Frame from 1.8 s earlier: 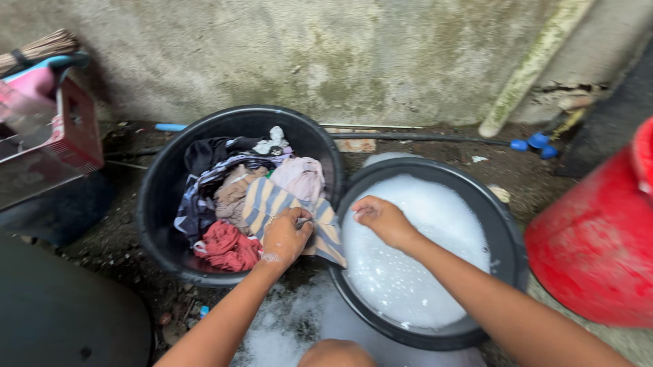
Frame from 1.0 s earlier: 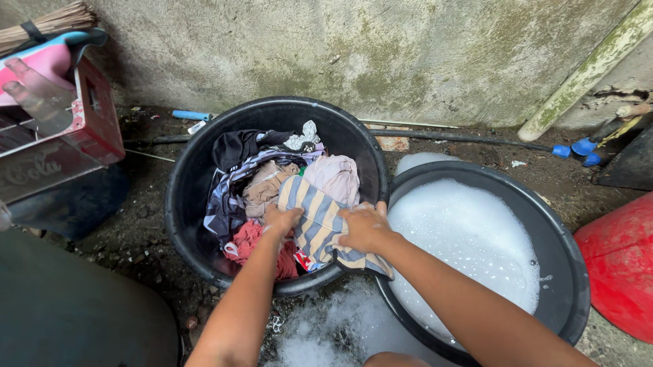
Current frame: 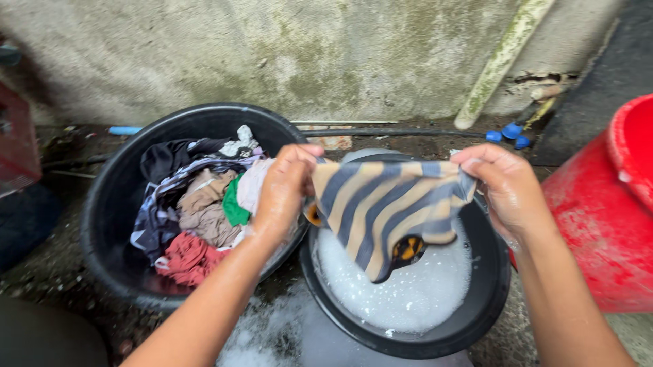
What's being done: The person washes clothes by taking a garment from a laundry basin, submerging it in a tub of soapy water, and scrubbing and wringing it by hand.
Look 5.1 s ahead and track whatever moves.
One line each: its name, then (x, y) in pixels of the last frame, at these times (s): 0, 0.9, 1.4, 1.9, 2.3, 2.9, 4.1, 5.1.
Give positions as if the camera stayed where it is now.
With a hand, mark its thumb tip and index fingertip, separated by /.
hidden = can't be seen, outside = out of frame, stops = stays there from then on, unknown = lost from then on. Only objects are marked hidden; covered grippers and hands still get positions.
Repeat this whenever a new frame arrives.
orange and black striped garment: (388, 209) (398, 242) (408, 241) (406, 230) (409, 233) (435, 212) (416, 230) (417, 224)
left hand: (306, 163)/(312, 166) (359, 264)/(366, 253) (419, 196)/(414, 201) (407, 196)/(411, 200) (428, 189)/(427, 191) (394, 242)/(390, 229) (375, 203)/(382, 210) (363, 199)/(361, 190)
right hand: (466, 167)/(457, 161) (403, 280)/(389, 244) (422, 213)/(413, 215) (447, 200)/(444, 199) (394, 245)/(389, 240) (510, 153)/(504, 144) (455, 192)/(454, 191) (481, 189)/(473, 184)

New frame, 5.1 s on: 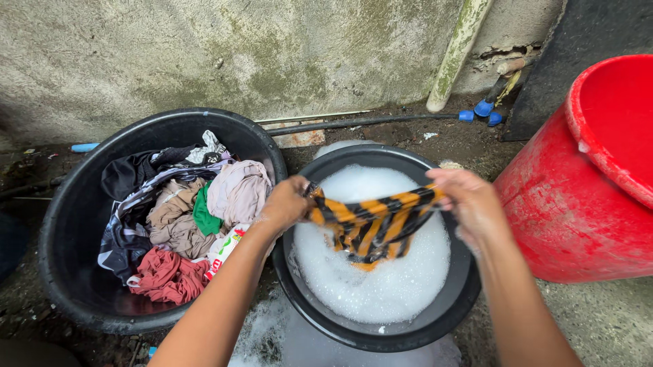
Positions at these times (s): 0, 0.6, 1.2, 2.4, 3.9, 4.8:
orange and black striped garment: (371, 224) (356, 238) (394, 197) (351, 212) (351, 228) (355, 223)
left hand: (315, 203)/(315, 193) (359, 199)/(366, 190) (341, 227)/(345, 187) (323, 139)/(326, 151) (324, 182)/(335, 216) (356, 169)/(358, 175)
right hand: (430, 182)/(424, 177) (364, 217)/(368, 203) (469, 122)/(466, 126) (371, 219)/(371, 203) (362, 219)/(364, 195) (372, 220)/(362, 197)

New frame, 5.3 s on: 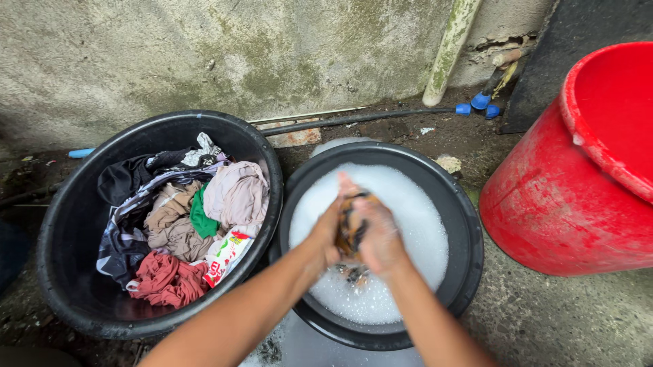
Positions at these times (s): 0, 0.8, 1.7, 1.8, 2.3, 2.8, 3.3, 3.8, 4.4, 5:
orange and black striped garment: (351, 234) (358, 246) (354, 218) (344, 209) (356, 225) (361, 247) (367, 231) (367, 246) (350, 211) (355, 234)
left hand: (345, 193)/(363, 216) (356, 199)/(352, 196) (363, 161)/(366, 169) (324, 136)/(338, 148) (351, 208)/(360, 216) (363, 204)/(361, 198) (347, 209)/(357, 224) (366, 206)/(370, 208) (319, 136)/(325, 141) (357, 223)/(366, 230)
right hand: (366, 204)/(350, 182) (373, 214)/(376, 197) (359, 220)/(361, 205) (356, 226)/(359, 221) (334, 207)/(341, 200) (379, 209)/(382, 197) (401, 177)/(379, 172) (377, 191)/(379, 194) (373, 220)/(378, 208) (335, 227)/(338, 217)

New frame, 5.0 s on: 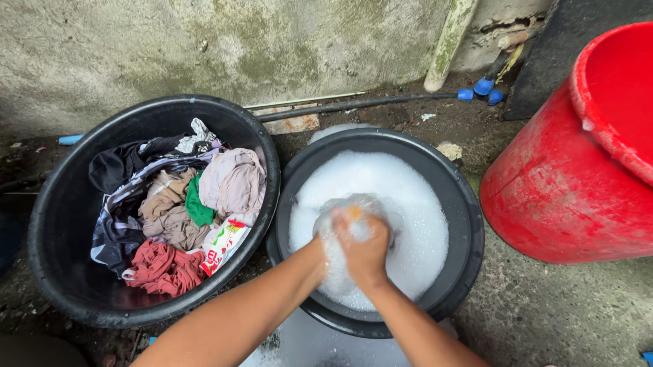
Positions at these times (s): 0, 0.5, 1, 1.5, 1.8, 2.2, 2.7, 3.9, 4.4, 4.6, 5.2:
orange and black striped garment: (354, 224) (367, 238) (345, 225) (331, 232) (335, 217) (363, 220) (349, 213) (360, 233) (347, 214) (342, 214) (359, 242)
left hand: (355, 213)/(364, 220) (368, 214)/(355, 218) (344, 191)/(343, 175) (342, 181)/(340, 179) (304, 153)/(300, 155) (327, 218)/(318, 203) (350, 199)/(368, 204) (381, 209)/(376, 203) (318, 170)/(324, 174) (335, 197)/(353, 198) (347, 205)/(352, 213)
right hand: (334, 218)/(337, 207) (382, 218)/(376, 204) (364, 201)/(355, 198) (339, 215)/(336, 191) (370, 213)/(368, 202) (414, 192)/(388, 170) (331, 214)/(332, 197) (381, 196)/(367, 189) (365, 213)/(366, 186) (327, 213)/(333, 182) (368, 194)/(376, 189)

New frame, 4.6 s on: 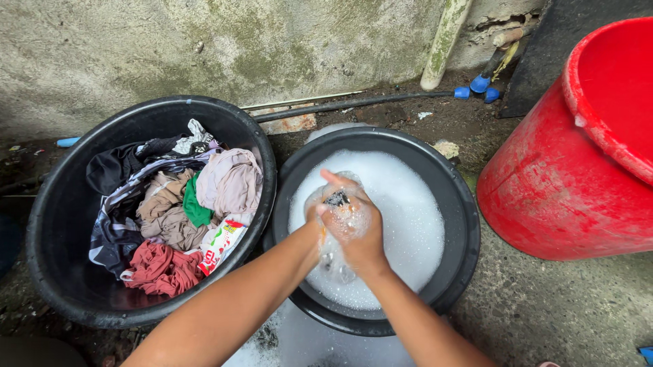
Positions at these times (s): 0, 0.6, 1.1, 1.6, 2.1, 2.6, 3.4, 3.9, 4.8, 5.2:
orange and black striped garment: (340, 212) (358, 240) (362, 221) (369, 203) (378, 208) (385, 222) (367, 246) (375, 241) (386, 236) (365, 223)
left hand: (334, 195)/(351, 196) (345, 203)/(351, 211) (352, 171)/(349, 174) (343, 168)/(339, 169) (361, 206)/(355, 199) (381, 220)/(382, 217) (329, 210)/(343, 210) (364, 212)/(373, 219) (363, 202)/(369, 204) (334, 168)/(335, 167)
right hand: (324, 211)/(329, 180) (366, 192)/(373, 187) (385, 180)/(379, 188) (394, 176)/(389, 177) (399, 175)/(386, 179) (395, 183)/(386, 185) (371, 227)/(346, 192) (362, 197)/(367, 209) (396, 205)/(395, 203) (375, 246)/(376, 239)

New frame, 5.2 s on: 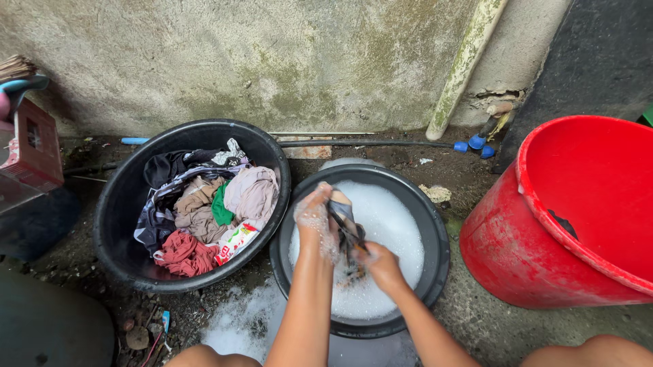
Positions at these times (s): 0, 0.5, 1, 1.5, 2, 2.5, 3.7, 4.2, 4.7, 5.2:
orange and black striped garment: (346, 234) (358, 249) (367, 251) (356, 255) (374, 226) (369, 230) (372, 245) (372, 220) (360, 231) (376, 203)
left hand: (327, 190)/(328, 190) (341, 222)/(355, 224) (351, 213)/(360, 216) (353, 195)/(352, 189) (382, 241)/(370, 233) (370, 193)/(371, 202) (357, 207)/(352, 207) (369, 228)/(364, 226) (351, 192)/(350, 198) (374, 221)/(371, 208)
right hand: (353, 255)/(356, 251) (319, 230)/(312, 230) (379, 218)/(376, 220) (358, 235)/(352, 220) (388, 197)/(383, 196) (383, 206)/(367, 203) (376, 206)/(378, 213) (384, 189)/(377, 190) (366, 229)/(362, 210) (391, 173)/(390, 168)

